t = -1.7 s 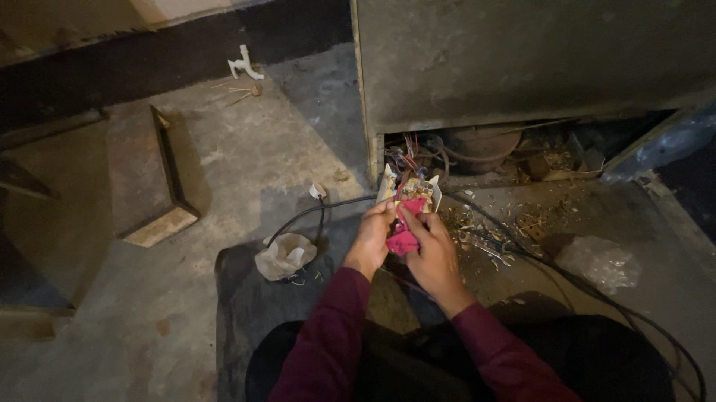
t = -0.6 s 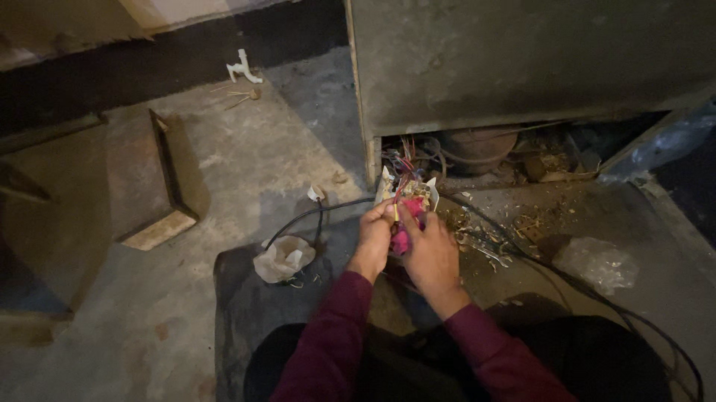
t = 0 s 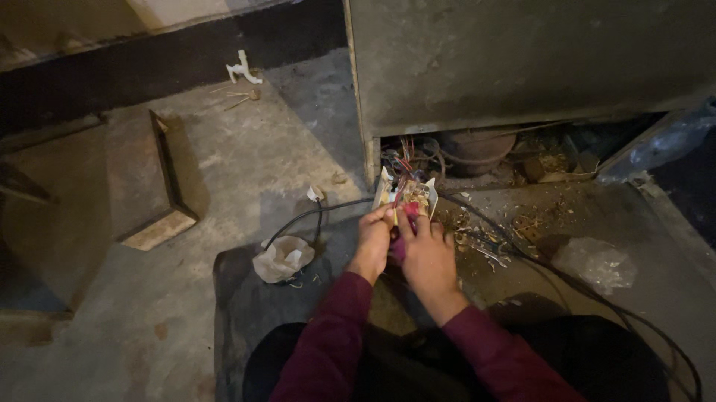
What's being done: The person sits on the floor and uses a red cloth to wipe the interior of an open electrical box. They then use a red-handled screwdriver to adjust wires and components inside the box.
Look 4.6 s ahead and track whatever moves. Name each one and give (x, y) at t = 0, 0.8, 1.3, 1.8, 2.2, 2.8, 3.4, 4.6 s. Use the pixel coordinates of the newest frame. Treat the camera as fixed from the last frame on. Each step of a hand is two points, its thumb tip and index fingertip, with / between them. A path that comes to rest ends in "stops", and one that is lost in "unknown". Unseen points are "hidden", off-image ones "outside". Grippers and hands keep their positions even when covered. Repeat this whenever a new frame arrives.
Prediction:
red patterned cloth: (404, 230) (400, 234) (400, 236) (406, 236) (405, 250) (403, 219) (410, 231) (458, 260)
left hand: (395, 209)/(404, 203) (386, 205)/(397, 200) (385, 205)/(400, 203) (387, 210)/(387, 186) (379, 208)/(385, 199) (385, 205)/(389, 209) (387, 206)/(380, 184) (422, 232)/(409, 228)
right hand: (408, 244)/(403, 207) (402, 256)/(399, 218) (413, 248)/(405, 213) (421, 242)/(417, 213) (416, 253)/(406, 229) (411, 199)/(413, 180) (421, 210)/(406, 210) (474, 255)/(464, 237)

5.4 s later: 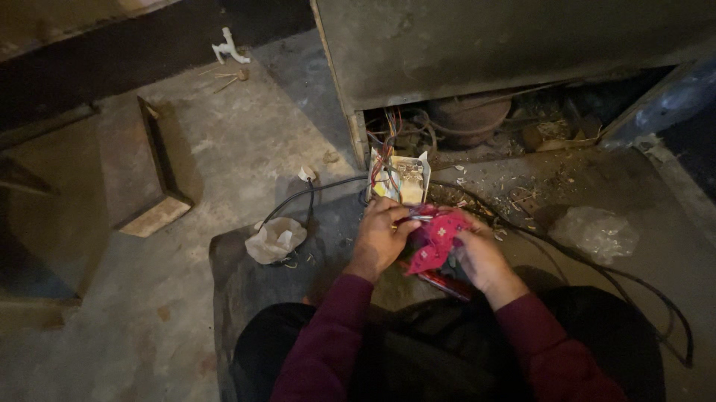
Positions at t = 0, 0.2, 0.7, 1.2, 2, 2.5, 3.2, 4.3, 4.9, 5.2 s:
red patterned cloth: (439, 237) (443, 233) (435, 230) (442, 232) (434, 235) (434, 236) (432, 234) (430, 231) (431, 233) (425, 230)
small white wire connector: (428, 218) (441, 219) (436, 220) (426, 215) (427, 220) (426, 218) (421, 210) (415, 200) (428, 210) (425, 208)
left hand: (420, 226)/(411, 217) (414, 227)/(415, 214) (421, 225)/(421, 212) (426, 225)/(417, 215) (419, 228)/(421, 215) (420, 224)/(421, 211) (416, 217)/(423, 209) (415, 208)/(415, 196) (416, 231)/(425, 207) (409, 231)/(422, 207)
right hand: (449, 228)/(442, 213) (453, 241)/(446, 213) (444, 241)/(445, 211) (451, 231)/(450, 207) (448, 239)/(436, 214) (445, 235)/(437, 213) (442, 239)/(431, 217) (439, 237)/(423, 208) (438, 226)/(435, 209) (430, 224)/(431, 207)

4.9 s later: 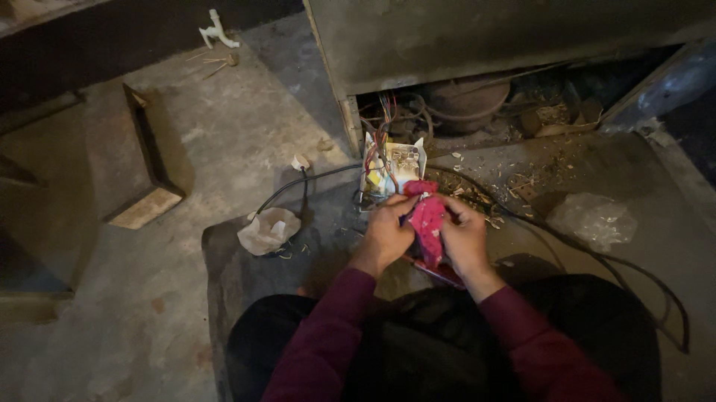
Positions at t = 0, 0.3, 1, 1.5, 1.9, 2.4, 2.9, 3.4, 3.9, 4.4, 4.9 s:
left hand: (412, 218)/(421, 194) (405, 219)/(418, 194) (410, 201)/(413, 190) (409, 204)/(413, 191) (409, 209)/(414, 195) (410, 205)/(413, 195) (408, 205)/(413, 194) (407, 206)/(411, 195) (405, 199)/(412, 197) (407, 197)/(414, 204) (412, 206)/(417, 208)
right hand: (434, 213)/(432, 195) (427, 211)/(427, 193) (446, 200)/(439, 191) (422, 204)/(422, 190) (423, 205)/(422, 199) (422, 213)/(429, 208) (422, 205)/(425, 202) (422, 212)/(427, 208) (431, 200)/(431, 188) stops

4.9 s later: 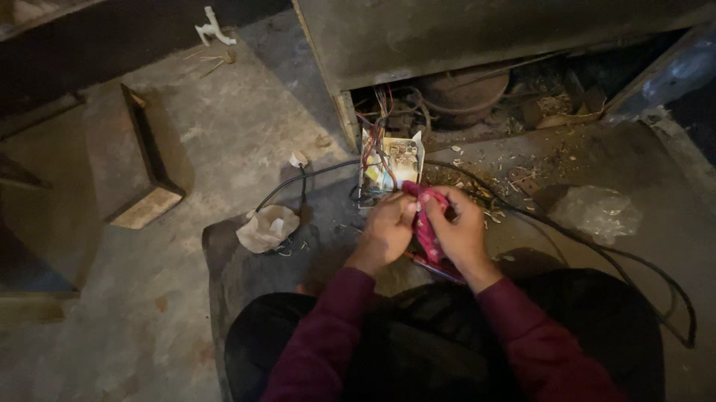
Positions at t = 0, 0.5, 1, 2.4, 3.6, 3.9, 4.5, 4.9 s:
left hand: (412, 204)/(417, 206) (406, 200)/(413, 202) (410, 205)/(420, 198) (408, 202)/(412, 189) (417, 205)/(415, 188) (419, 211)/(415, 196) (413, 208)/(411, 193) (409, 207)/(412, 201)
right hand: (426, 199)/(426, 193) (422, 202)/(422, 189) (437, 191)/(429, 189) (428, 202)/(432, 185) (428, 203)/(432, 196) (429, 206)/(435, 198) (441, 193)/(441, 186) (419, 209)/(420, 198)

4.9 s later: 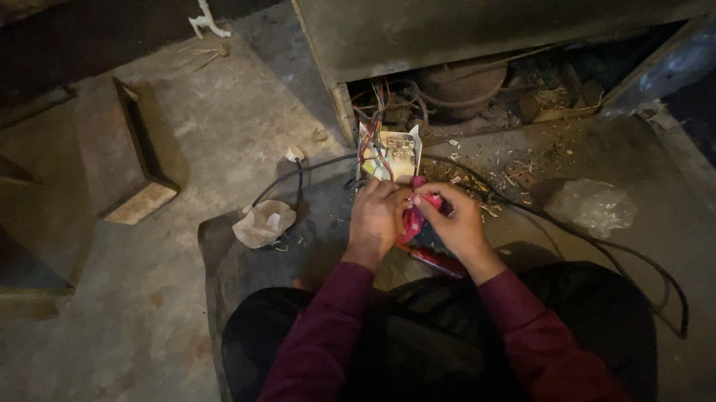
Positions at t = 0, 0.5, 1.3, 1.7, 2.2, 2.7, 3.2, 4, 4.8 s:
right hand: (417, 203)/(418, 192) (421, 205)/(421, 192) (421, 206)/(420, 193) (420, 204)/(419, 191) (418, 202)/(418, 191) (423, 208)/(416, 192) (421, 209)/(417, 196) (449, 186)/(429, 186) (421, 203)/(414, 203)

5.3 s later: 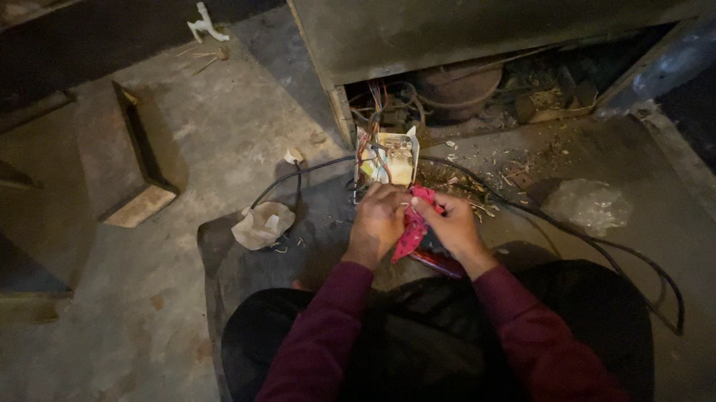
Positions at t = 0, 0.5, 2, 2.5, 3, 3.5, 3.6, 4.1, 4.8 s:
red patterned cloth: (416, 220) (416, 221) (427, 199) (435, 192) (433, 186) (414, 160) (414, 161) (410, 155) (412, 153)
open white electrical box: (386, 159) (386, 159) (386, 159) (384, 167) (382, 176) (382, 168) stops
small white wire connector: (409, 203) (409, 203) (389, 196) hidden hidden hidden hidden hidden hidden
left hand: (404, 204)/(410, 201) (403, 202)/(410, 198) (389, 203)/(382, 194) (365, 192)/(350, 184) (354, 194)/(341, 192) (388, 193)/(363, 150) (398, 196)/(369, 151) (385, 196)/(379, 153) (387, 202)/(380, 157)
right hand: (417, 204)/(413, 203) (415, 205)/(412, 199) (447, 189)/(437, 188) (449, 188)/(446, 180) (445, 187)/(442, 180) (415, 186)/(408, 165) (402, 195)/(398, 170) (401, 194)/(390, 166) (409, 189)/(395, 164)

